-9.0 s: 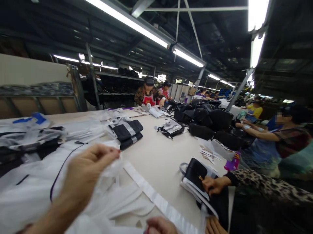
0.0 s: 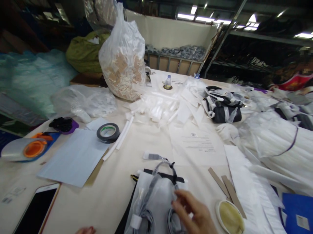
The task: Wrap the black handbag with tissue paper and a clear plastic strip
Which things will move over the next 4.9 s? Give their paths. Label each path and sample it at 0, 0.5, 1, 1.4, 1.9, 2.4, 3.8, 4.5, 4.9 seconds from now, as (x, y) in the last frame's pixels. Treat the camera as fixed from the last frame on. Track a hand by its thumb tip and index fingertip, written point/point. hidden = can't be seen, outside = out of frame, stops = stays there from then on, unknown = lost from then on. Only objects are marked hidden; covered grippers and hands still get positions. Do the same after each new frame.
black handbag with white tissue and plastic-covered straps: (156, 203) (162, 195) (162, 193) (163, 193) (164, 194) (162, 194) stops
right hand: (172, 204)/(170, 198) (171, 169)/(170, 169) (170, 162)/(167, 160) (170, 160)/(168, 157) (167, 162)/(167, 160) (171, 167)/(168, 164) (178, 177)/(176, 182) stops

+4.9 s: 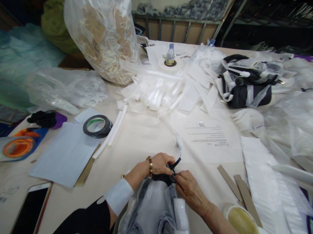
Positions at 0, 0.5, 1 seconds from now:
left hand: (171, 175)/(173, 171) (165, 170)/(167, 168) (165, 163)/(161, 160)

